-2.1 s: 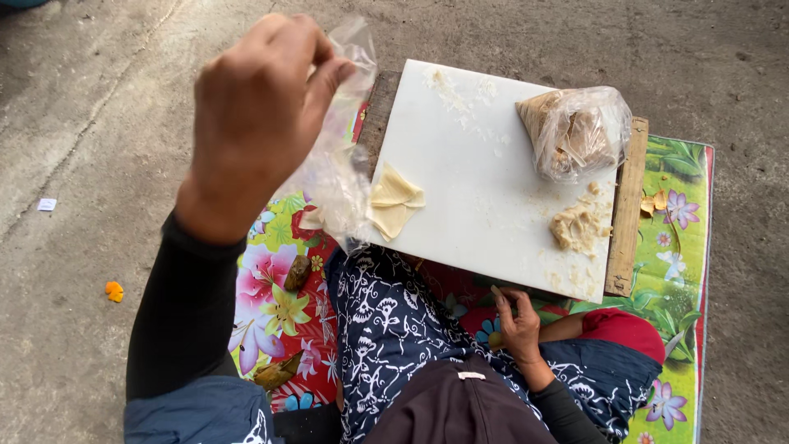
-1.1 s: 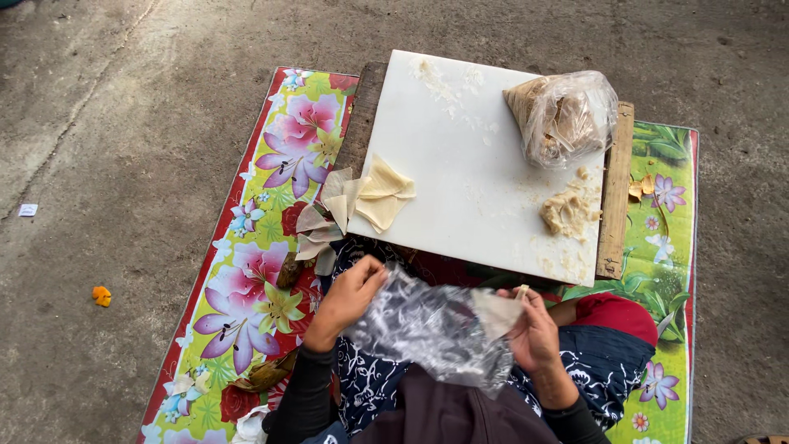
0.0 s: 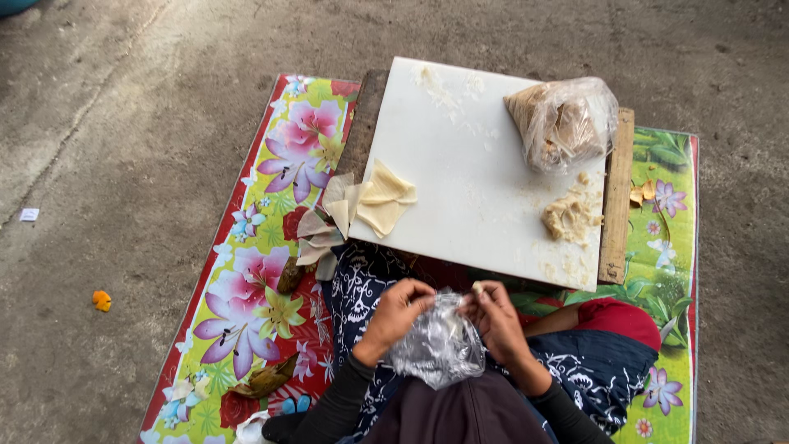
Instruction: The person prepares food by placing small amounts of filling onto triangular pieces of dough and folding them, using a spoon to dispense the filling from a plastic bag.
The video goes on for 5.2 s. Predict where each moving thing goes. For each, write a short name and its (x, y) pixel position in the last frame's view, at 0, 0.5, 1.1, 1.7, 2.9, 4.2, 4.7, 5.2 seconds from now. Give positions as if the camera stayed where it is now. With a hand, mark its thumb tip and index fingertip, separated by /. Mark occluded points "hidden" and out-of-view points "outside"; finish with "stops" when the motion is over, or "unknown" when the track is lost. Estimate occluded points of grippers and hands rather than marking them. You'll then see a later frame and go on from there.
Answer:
empty clear plastic bag: (438, 342) (457, 289) (455, 314) (460, 311) (497, 311) (484, 325) (466, 313) (465, 298)
small rolled dough parcel: (477, 290) (511, 253) (499, 267) (506, 282) hidden hidden hidden hidden
thin dough wrapper scrap: hidden (466, 278) (445, 287) hidden hidden hidden hidden hidden
left hand: (431, 301)/(431, 295) (452, 272)/(446, 269) (436, 289)/(438, 280) (412, 285)/(396, 267) (474, 295)/(471, 293) (455, 324)/(449, 321) (443, 292)/(438, 290) (385, 212)/(376, 194)
right hand: (483, 294)/(475, 288) (517, 255)/(509, 247) (504, 271)/(498, 262) (511, 286)/(505, 278) (473, 319)/(478, 308) (517, 305)/(513, 308) (489, 328)/(497, 302) (493, 296)/(494, 274)

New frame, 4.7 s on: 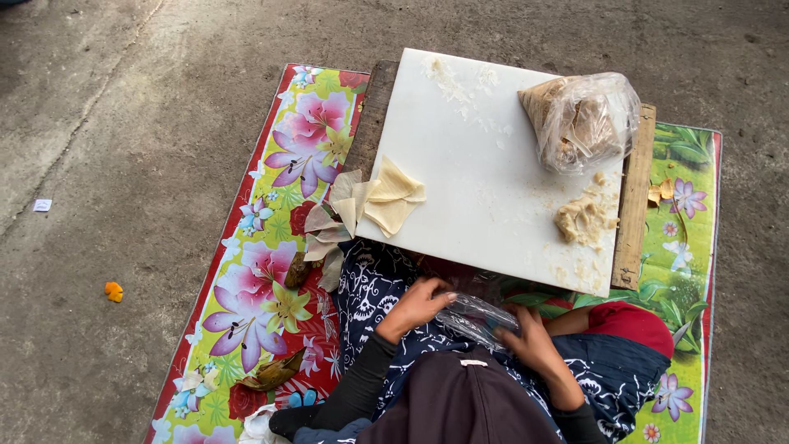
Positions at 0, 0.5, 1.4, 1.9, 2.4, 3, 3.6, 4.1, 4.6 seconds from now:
empty clear plastic bag: (476, 319) (476, 309) (472, 295) (485, 287) stops
triangular dough wrapper: hidden hidden (469, 170) (472, 213) (469, 211) (466, 202) (467, 204) (520, 211) (525, 220)
left hand: (453, 295)/(447, 291) (394, 213)/(386, 195) (458, 181)/(459, 175) (461, 228)/(458, 218) (454, 212)/(448, 206) (443, 199)/(442, 197) (446, 209)/(449, 201) (448, 217)/(443, 207) (454, 200)/(451, 201)
right hand: (499, 330)/(508, 304) (505, 302)/(506, 279) (481, 304)/(479, 289) (561, 204)/(559, 191) (534, 228)/(533, 217) (451, 227)/(457, 216) (457, 222)/(466, 218) (534, 202)/(536, 194) (548, 212)/(545, 210)

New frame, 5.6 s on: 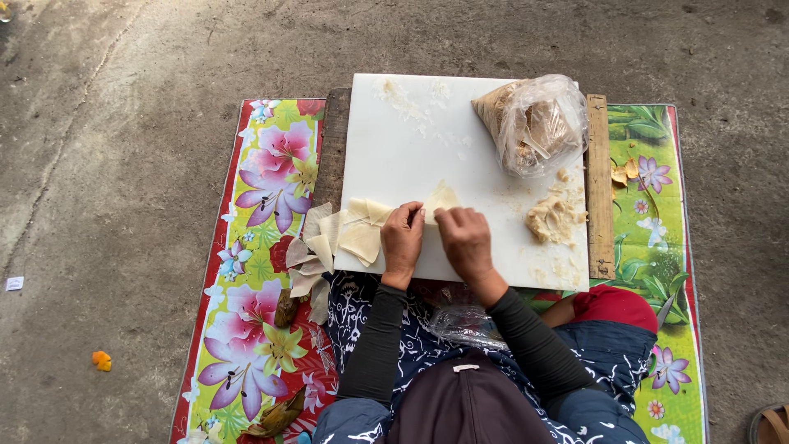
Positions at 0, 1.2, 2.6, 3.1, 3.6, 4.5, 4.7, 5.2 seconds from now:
small spoon: hidden (541, 143) (541, 143) (541, 143) (541, 143) (542, 142) (542, 144) (538, 170)
left hand: (421, 209)/(419, 204) (433, 222)/(425, 212) (441, 226)/(431, 209) (441, 226)/(432, 210) (442, 229)/(433, 213) (439, 227)/(423, 218) (435, 228)/(425, 221) (435, 227)/(428, 225)
right hand: (443, 218)/(441, 212) (586, 220)/(577, 205) (471, 222)/(441, 202) (478, 200)/(445, 195) (476, 185)/(454, 169) (551, 148)/(552, 150) (564, 141)/(562, 143) (568, 182)/(564, 178)

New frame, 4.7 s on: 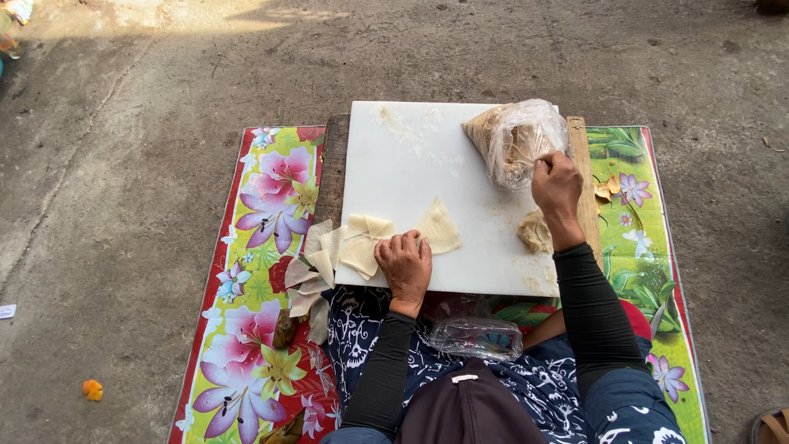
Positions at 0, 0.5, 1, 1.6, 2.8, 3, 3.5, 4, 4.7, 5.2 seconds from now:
triangular dough wrapper: (444, 238) (444, 238) (444, 238) (444, 238) (444, 238) (444, 238) (444, 238) (424, 259) (428, 261) (427, 254)
small spoon: (521, 162) (518, 184) (460, 240) (448, 250) (447, 215) (463, 206) (522, 164) stops
left hand: (426, 240)/(416, 234) (426, 240)/(419, 238) (425, 246)/(421, 247) (416, 252)/(411, 246) (414, 232)/(406, 228) (414, 231)/(406, 228) (412, 235)/(406, 228) (421, 270)/(407, 268) (430, 273)/(425, 264) (431, 270)/(427, 260)
right hand: (542, 159)/(540, 161) (547, 195)/(543, 192) (487, 242)/(484, 238) (470, 252)/(469, 248) (469, 222)/(464, 219) (488, 214)/(487, 210) (532, 166)/(540, 152) (457, 279)/(451, 269) (463, 276)/(451, 267) (446, 267)/(446, 258)

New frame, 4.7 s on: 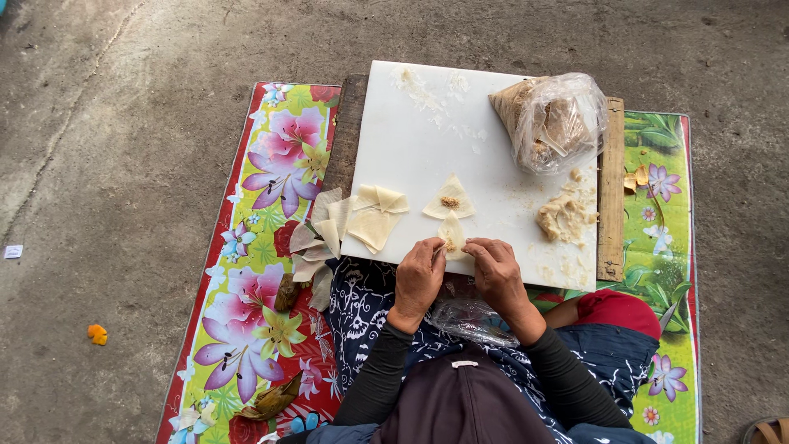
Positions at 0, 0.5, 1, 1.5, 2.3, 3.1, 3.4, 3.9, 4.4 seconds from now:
triangular dough wrapper: (452, 241) (451, 236) (451, 234) (451, 229) (452, 227) (452, 223) (448, 224) stops
left hand: (444, 250)/(440, 241) (446, 248)/(442, 237) (447, 247)/(443, 238) (446, 259)/(445, 242) (446, 241)/(443, 236) (446, 239)/(441, 234) (443, 237)/(438, 231) (443, 227)/(435, 226) (444, 223)/(436, 221)
right hand: (478, 256)/(467, 246) (461, 246)/(462, 237) (457, 247)/(459, 236) (457, 259)/(454, 240) (455, 246)/(454, 236) (455, 240)/(454, 233) (451, 241)/(454, 237) (452, 235)/(453, 231) (455, 227)/(455, 222)

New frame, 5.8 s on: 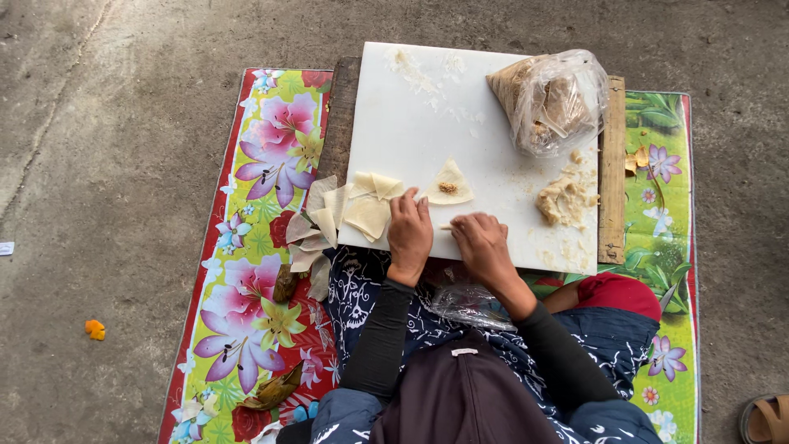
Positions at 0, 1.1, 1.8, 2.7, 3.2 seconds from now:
left hand: (427, 201)/(417, 196) (441, 194)/(436, 182) (446, 205)/(443, 189) (447, 196)/(443, 186) (440, 183)/(434, 174)
right hand: (454, 232)/(454, 223) (461, 199)/(458, 189) (452, 204)/(449, 189) (454, 194)/(454, 185) (454, 185)/(453, 176)

